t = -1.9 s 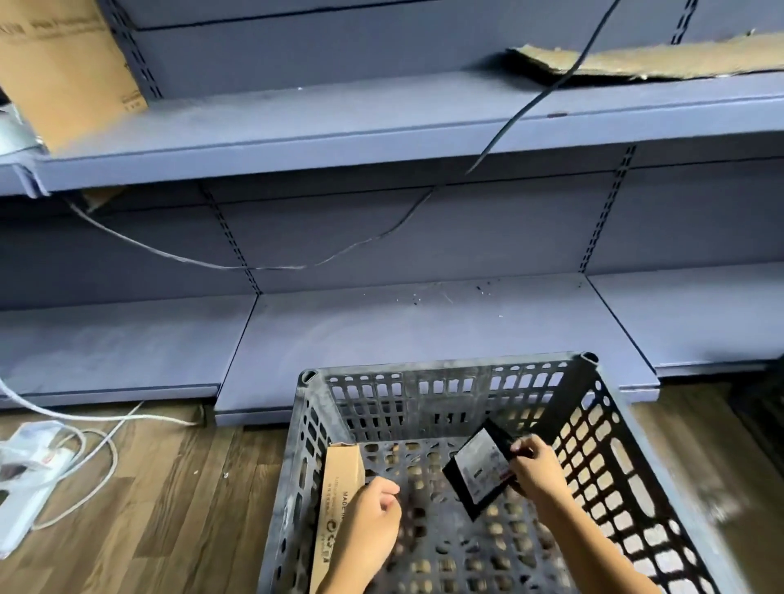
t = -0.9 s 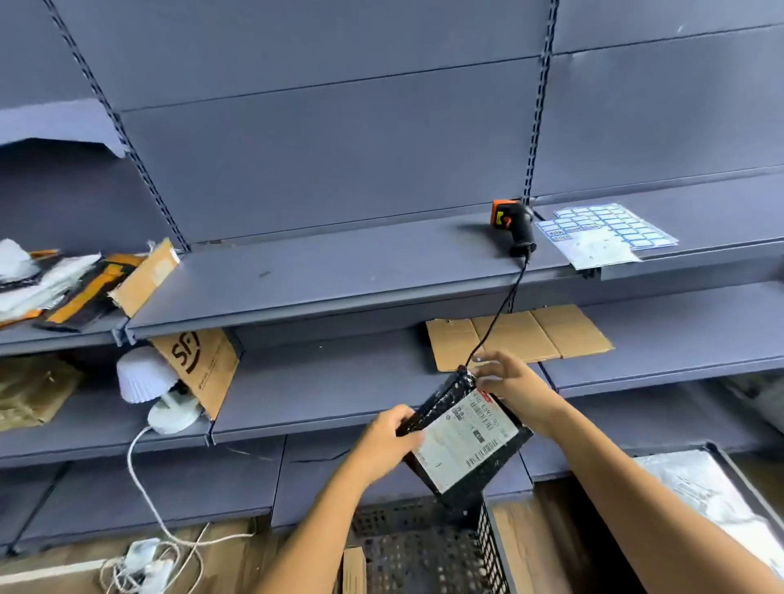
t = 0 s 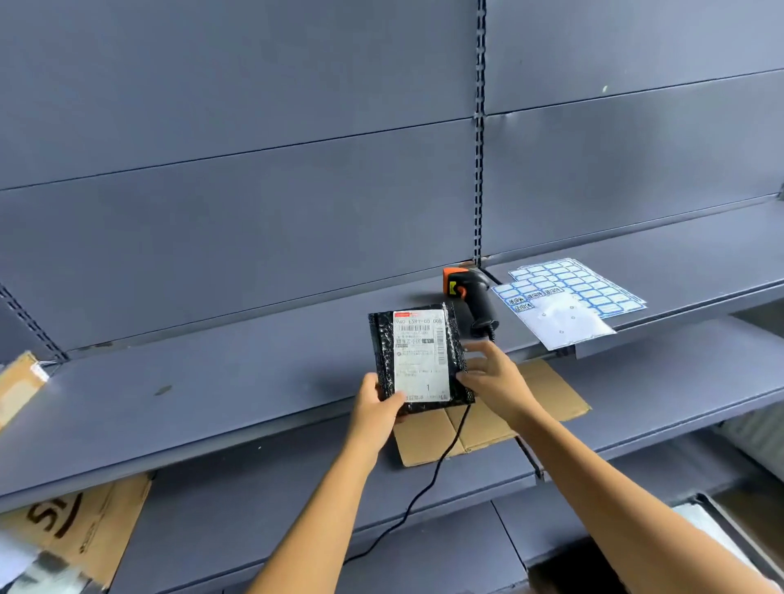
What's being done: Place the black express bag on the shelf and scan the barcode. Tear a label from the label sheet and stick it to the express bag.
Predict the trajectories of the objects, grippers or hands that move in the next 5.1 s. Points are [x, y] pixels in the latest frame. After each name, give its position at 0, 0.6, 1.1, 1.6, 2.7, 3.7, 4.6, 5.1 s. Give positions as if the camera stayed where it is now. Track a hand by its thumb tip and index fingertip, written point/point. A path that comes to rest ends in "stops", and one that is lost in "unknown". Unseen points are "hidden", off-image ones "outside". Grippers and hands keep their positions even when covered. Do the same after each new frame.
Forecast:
black express bag: [420, 358] [410, 309] [409, 302] [407, 300] [415, 309] [419, 325] [442, 312] [419, 312]
black and orange barcode scanner: [472, 300] [472, 297] [468, 289] [456, 316] [481, 310] [484, 308] [484, 308] hidden
partly used label sheet: [551, 312] [551, 312] [551, 312] [551, 312] [551, 312] [551, 312] [550, 267] [515, 304]
small blue-bordered label with handwriting: hidden [526, 303] [526, 303] [526, 303] [526, 303] [526, 303] [525, 271] [479, 290]
left hand: [399, 393]/[396, 379] [385, 349]/[380, 336] [384, 339]/[380, 328] [384, 338]/[381, 326] [388, 347]/[385, 333] [388, 349]/[384, 336] [429, 312]/[420, 301] [471, 299]/[476, 279]
right hand: [458, 376]/[458, 350] [462, 307]/[485, 296] [455, 315]/[449, 286] [433, 320]/[437, 309] [465, 306]/[469, 303] [525, 307]/[573, 294] [568, 255]/[564, 238] [525, 279]/[527, 249]

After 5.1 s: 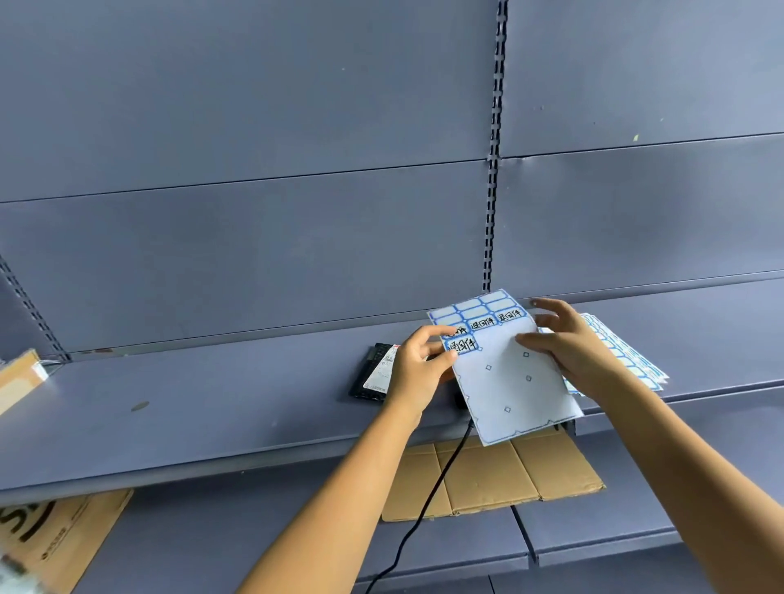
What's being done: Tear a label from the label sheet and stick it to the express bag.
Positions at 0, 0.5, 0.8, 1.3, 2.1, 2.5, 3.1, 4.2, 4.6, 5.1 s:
partly used label sheet: [502, 365] [474, 364] [468, 364] [468, 368] [468, 370] [467, 367] [467, 366] [470, 368] stops
small blue-bordered label with handwriting: [462, 345] [452, 353] [446, 354] hidden hidden hidden [447, 356] [450, 361] hidden hidden
left hand: [453, 354]/[459, 333] [440, 358]/[448, 342] [433, 358]/[442, 344] [451, 362]/[448, 352] [445, 361]/[449, 362] [443, 363]/[445, 368] [444, 361]/[444, 371] [445, 366]/[441, 372] [451, 365]/[448, 373] [450, 361]/[446, 372]
right hand: [518, 338]/[525, 304] [457, 367]/[501, 303] [459, 371]/[497, 308] [457, 365]/[492, 305] [451, 369]/[491, 301] [457, 369]/[493, 303] [458, 371]/[492, 306] [463, 375]/[495, 311] stops

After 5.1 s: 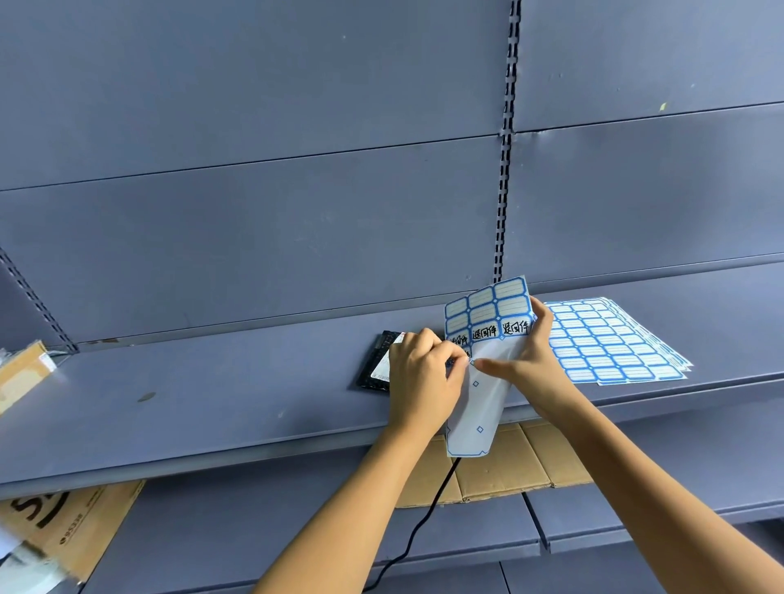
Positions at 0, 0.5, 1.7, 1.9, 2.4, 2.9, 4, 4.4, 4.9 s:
black express bag: [377, 363] [377, 363] [377, 363] [377, 363] [377, 363] [377, 363] [406, 366] [403, 356] [409, 355]
partly used label sheet: [485, 361] [482, 361] [494, 366] [500, 366] [580, 361] [601, 354] stops
small blue-bordered label with handwriting: hidden hidden [453, 343] [455, 341] [473, 337] [491, 333] [470, 348] [431, 357] [436, 363]
left hand: [461, 351]/[457, 363] [445, 351]/[450, 357] [438, 344]/[443, 347] [442, 343]/[447, 347] [461, 339]/[467, 342] [480, 333]/[484, 339] [404, 377]/[370, 370] [383, 377]/[373, 357] [387, 379]/[377, 357]
right hand: [474, 367]/[510, 301] [472, 364]/[510, 305] [485, 363]/[529, 312] [493, 364]/[535, 314] [578, 356]/[630, 322] [540, 323]/[560, 310] [480, 350]/[500, 331] [441, 357]/[454, 335] [441, 361]/[460, 338]

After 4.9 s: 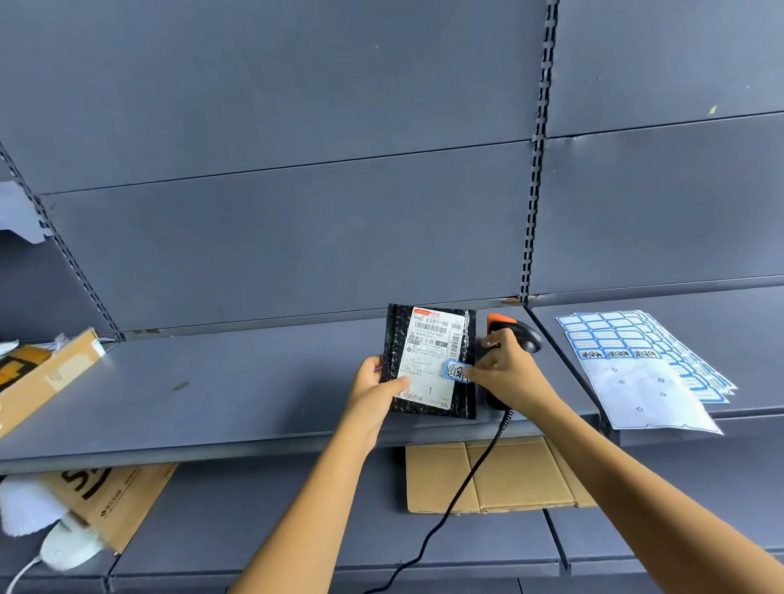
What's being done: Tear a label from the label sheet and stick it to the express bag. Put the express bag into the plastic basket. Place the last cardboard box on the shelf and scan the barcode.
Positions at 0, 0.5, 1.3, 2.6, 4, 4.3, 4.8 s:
black express bag: [430, 360] [440, 361] [539, 402] outside outside outside hidden
small blue-bordered label with handwriting: [456, 370] [468, 374] [616, 462] outside outside hidden hidden
left hand: [405, 382]/[397, 360] [413, 383]/[405, 361] [508, 431]/[499, 404] outside outside outside outside
right hand: [461, 368]/[481, 346] [458, 365]/[490, 341] [580, 447]/[596, 418] outside outside outside outside

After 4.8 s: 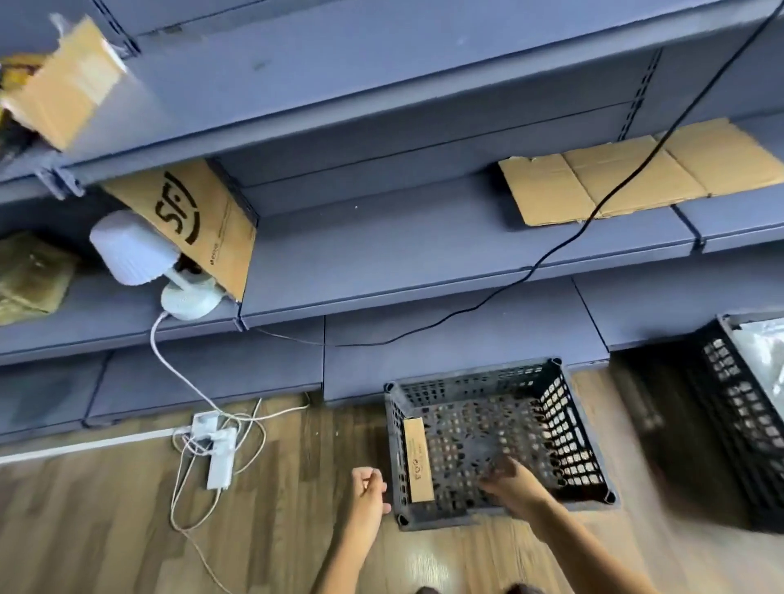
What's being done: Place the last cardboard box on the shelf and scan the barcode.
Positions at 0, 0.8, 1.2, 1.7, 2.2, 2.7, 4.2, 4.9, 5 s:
flat cardboard box with shipping label: [418, 459] [416, 462] [430, 458] [449, 413] [539, 329] [741, 46] outside outside outside
left hand: [375, 471]/[378, 477] [396, 458]/[399, 451] [395, 456]/[398, 451] [403, 425]/[387, 413] [393, 185]/[408, 199] [464, 37]/[478, 33] outside outside outside
right hand: [481, 487]/[487, 487] [402, 464]/[414, 443] [431, 470]/[442, 435] [457, 440]/[490, 380] [681, 297]/[597, 144] outside outside outside outside

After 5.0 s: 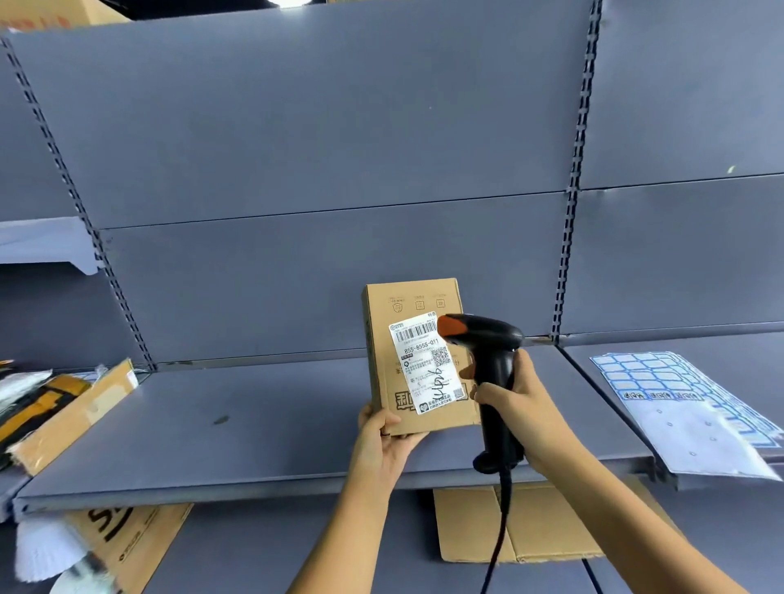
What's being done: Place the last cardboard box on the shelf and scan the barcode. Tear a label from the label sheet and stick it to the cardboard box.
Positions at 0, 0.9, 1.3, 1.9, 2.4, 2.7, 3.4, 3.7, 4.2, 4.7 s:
black and orange barcode scanner: [492, 382] [520, 392] [533, 400] [573, 387] [573, 387] [573, 387] [573, 387] [573, 387] [573, 387] hidden
partly used label sheet: [677, 414] [677, 414] [677, 414] [677, 414] [677, 414] [677, 414] [679, 410] [603, 376] [557, 428] [560, 435]
flat cardboard box with shipping label: [420, 356] [413, 365] [436, 373] [458, 389] [454, 388] stops
left hand: [406, 422]/[392, 391] [393, 423]/[404, 399] [405, 427]/[413, 407] [426, 403]/[424, 409] [414, 409]/[383, 416] [416, 412]/[382, 413] [434, 408]/[405, 383] [571, 408]/[574, 408] [520, 425]/[541, 404] [526, 396]/[527, 401]
right hand: [474, 393]/[477, 354] [506, 387]/[530, 363] [513, 400]/[566, 379] [579, 390]/[609, 388] [643, 425]/[681, 406] [656, 428]/[659, 401] [695, 439]/[681, 386] [640, 431]/[627, 368] [583, 413]/[613, 376] [560, 407]/[605, 388]

